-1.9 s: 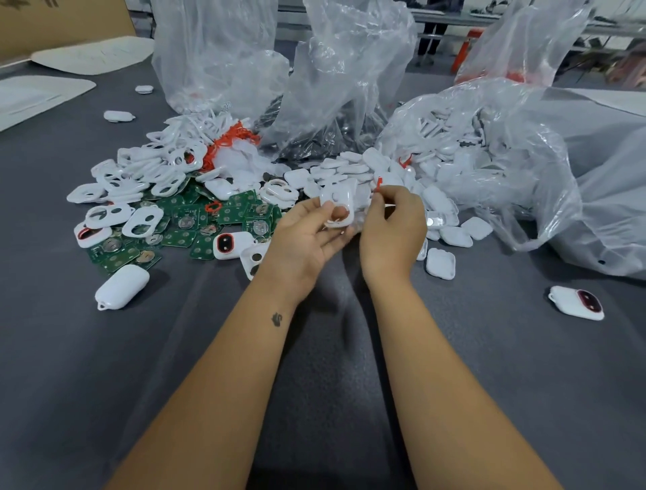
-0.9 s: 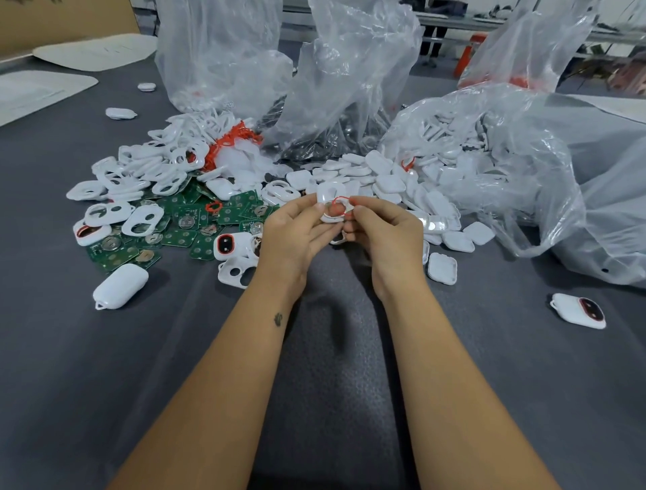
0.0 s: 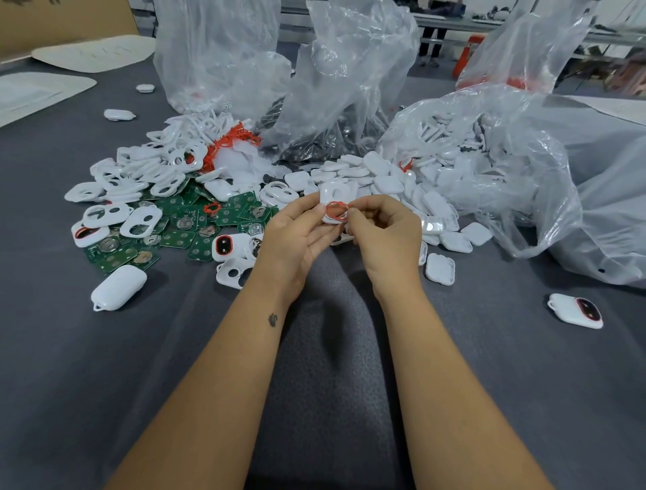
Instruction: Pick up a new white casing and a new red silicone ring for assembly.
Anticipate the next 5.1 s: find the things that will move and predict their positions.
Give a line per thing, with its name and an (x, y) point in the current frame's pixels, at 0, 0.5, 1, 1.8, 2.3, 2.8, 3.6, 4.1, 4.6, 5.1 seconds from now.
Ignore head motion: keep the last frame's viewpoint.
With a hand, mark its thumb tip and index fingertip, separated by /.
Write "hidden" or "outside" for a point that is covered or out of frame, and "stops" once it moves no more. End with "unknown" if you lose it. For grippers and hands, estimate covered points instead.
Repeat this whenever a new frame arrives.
white plastic casing: (335, 203) (337, 205) (338, 205) (332, 207) (336, 206) (337, 211) (339, 210) (340, 206) (346, 206) (350, 205)
left hand: (324, 207)/(325, 196) (328, 208)/(331, 202) (332, 213)/(337, 203) (324, 207)/(326, 201) (328, 208)/(333, 200) (330, 213)/(339, 209) (322, 212)/(337, 205) (339, 220)/(348, 200) (335, 221)/(349, 200) (342, 218)/(348, 201)
right hand: (350, 214)/(347, 207) (349, 216)/(344, 213) (350, 216)/(346, 217) (347, 204)/(346, 203) (349, 205)/(336, 213) (344, 208)/(333, 222) (348, 211)/(339, 223) (354, 216)/(340, 216) (338, 220)/(339, 217) (344, 214)/(342, 210)

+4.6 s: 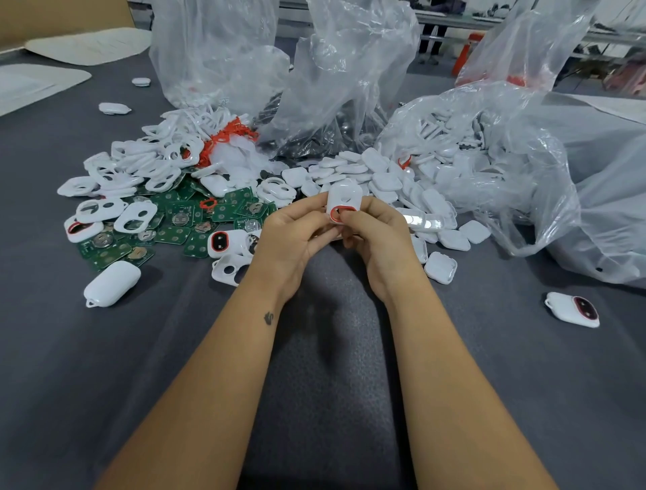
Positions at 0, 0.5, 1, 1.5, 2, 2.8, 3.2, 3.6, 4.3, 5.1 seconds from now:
white plastic casing: (344, 202) (349, 202) (344, 203) (346, 202) (341, 201) (344, 198) (343, 198) (339, 192) (332, 195) (323, 197)
red silicone ring: (342, 214) (344, 213) (345, 213) (347, 210) (342, 204) (341, 205) (340, 208) (334, 201) (334, 208) (327, 212)
left hand: (333, 218)/(347, 196) (340, 214)/(346, 197) (337, 216)/(343, 194) (341, 221)/(344, 199) (332, 203)/(339, 198) (343, 216)/(346, 194) (337, 208)/(340, 190) (337, 211)/(335, 192) (327, 204)/(327, 193) (321, 211)/(328, 199)
right hand: (336, 217)/(337, 214) (342, 210)/(340, 206) (352, 221)/(335, 204) (345, 216)/(337, 201) (353, 201)/(340, 196) (349, 207)/(352, 200) (350, 208)/(344, 201) (337, 210)/(338, 199) (342, 205)/(340, 198) (333, 211)/(330, 204)

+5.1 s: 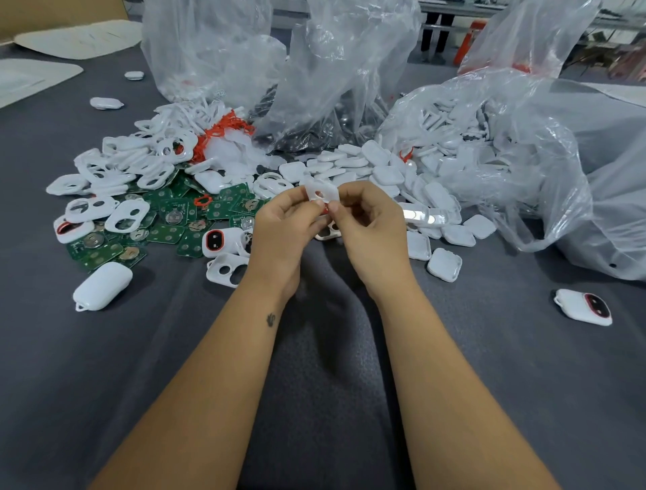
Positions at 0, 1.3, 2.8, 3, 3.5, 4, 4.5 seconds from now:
white plastic casing: (322, 192) (318, 200) (326, 203) (332, 206) (332, 210) (323, 210) (334, 200)
left hand: (320, 207)/(327, 194) (313, 213)/(325, 195) (319, 197)/(337, 206) (326, 201)/(342, 208) (322, 198)/(340, 208) (313, 197)/(330, 215) (318, 197)/(332, 201)
right hand: (332, 207)/(329, 199) (322, 215)/(321, 204) (342, 202)/(341, 201) (350, 203)/(348, 198) (348, 204)/(342, 204) (339, 209)/(339, 209) (339, 204)/(341, 194)

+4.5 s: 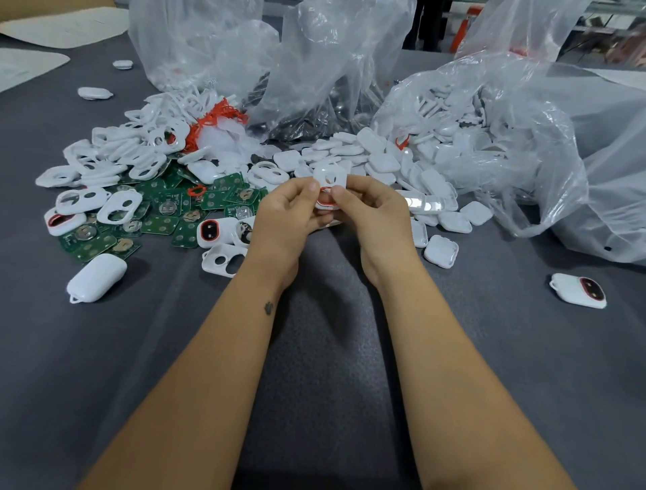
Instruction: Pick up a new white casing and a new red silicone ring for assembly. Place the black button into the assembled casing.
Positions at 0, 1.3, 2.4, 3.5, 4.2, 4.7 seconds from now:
white plastic casing: (329, 188) (335, 161) (340, 166) (325, 179) (335, 184) (326, 186)
red silicone ring: (327, 197) (336, 174) (340, 179) (326, 187) (332, 195) (325, 195)
left hand: (313, 185)/(327, 189) (322, 167)/(344, 169) (323, 173)/(344, 172) (318, 177)/(322, 175) (321, 188)/(324, 178) (309, 186)/(316, 183)
right hand: (334, 192)/(337, 182) (348, 177)/(333, 178) (357, 180)/(340, 186) (333, 185)/(327, 180) (341, 185)/(331, 188) (333, 184)/(317, 193)

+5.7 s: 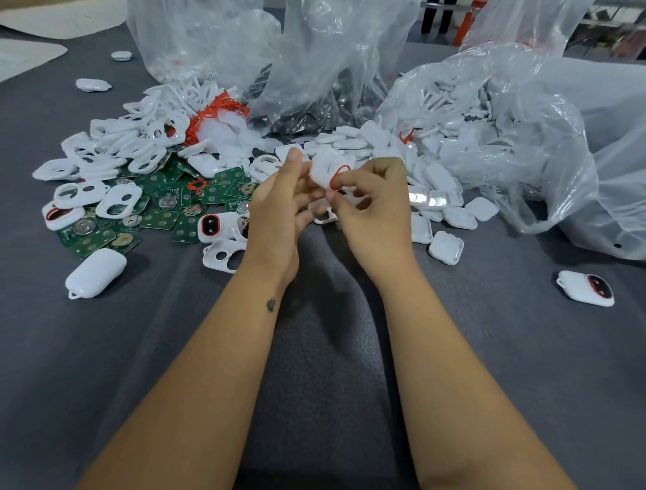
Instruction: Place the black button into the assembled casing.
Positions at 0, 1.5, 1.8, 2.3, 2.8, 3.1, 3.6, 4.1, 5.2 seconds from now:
white plastic casing: (328, 172) (332, 193) (322, 194) (330, 193) (326, 194) (320, 191) (328, 192) (331, 196) (317, 193)
red silicone ring: (340, 178) (343, 186) (333, 187) (340, 190) (337, 191) (330, 187) (338, 191) (342, 194) (329, 191)
left hand: (295, 154)/(320, 168) (329, 198)/(324, 201) (321, 197)/(313, 199) (326, 193)/(322, 195) (323, 194)/(324, 193) (316, 194)/(315, 197) (328, 193)/(320, 194) (326, 197)/(319, 199) (313, 192)/(314, 186)
right hand: (332, 194)/(329, 183) (344, 194)/(337, 194) (336, 195)/(328, 193) (351, 182)/(341, 180) (346, 189)/(339, 187) (328, 191)/(326, 194) (332, 190)/(334, 210) (331, 199)/(334, 211) (334, 189)/(335, 183)

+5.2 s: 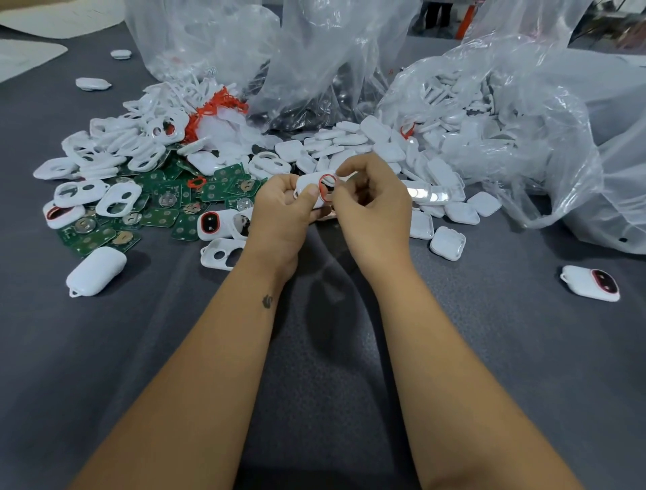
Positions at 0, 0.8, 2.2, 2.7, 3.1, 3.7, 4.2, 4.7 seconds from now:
white plastic casing: (316, 189) (323, 189) (320, 193) (322, 191) (318, 189) (304, 172) (310, 168) (318, 163)
red silicone ring: (328, 187) (333, 184) (333, 189) (335, 185) (346, 181) (365, 161) (361, 163) (347, 175)
left hand: (313, 188)/(314, 183) (322, 190)/(312, 188) (320, 186)/(317, 196) (320, 185)/(312, 193) (311, 183)/(302, 192) (305, 171)/(300, 160) (310, 172)/(319, 171) (318, 169)/(328, 171)
right hand: (334, 185)/(334, 179) (330, 189)/(326, 182) (332, 186)/(333, 197) (335, 185)/(335, 195) (338, 182)/(344, 189) (369, 165)/(360, 166) (364, 169)/(363, 164) (353, 177)/(365, 162)

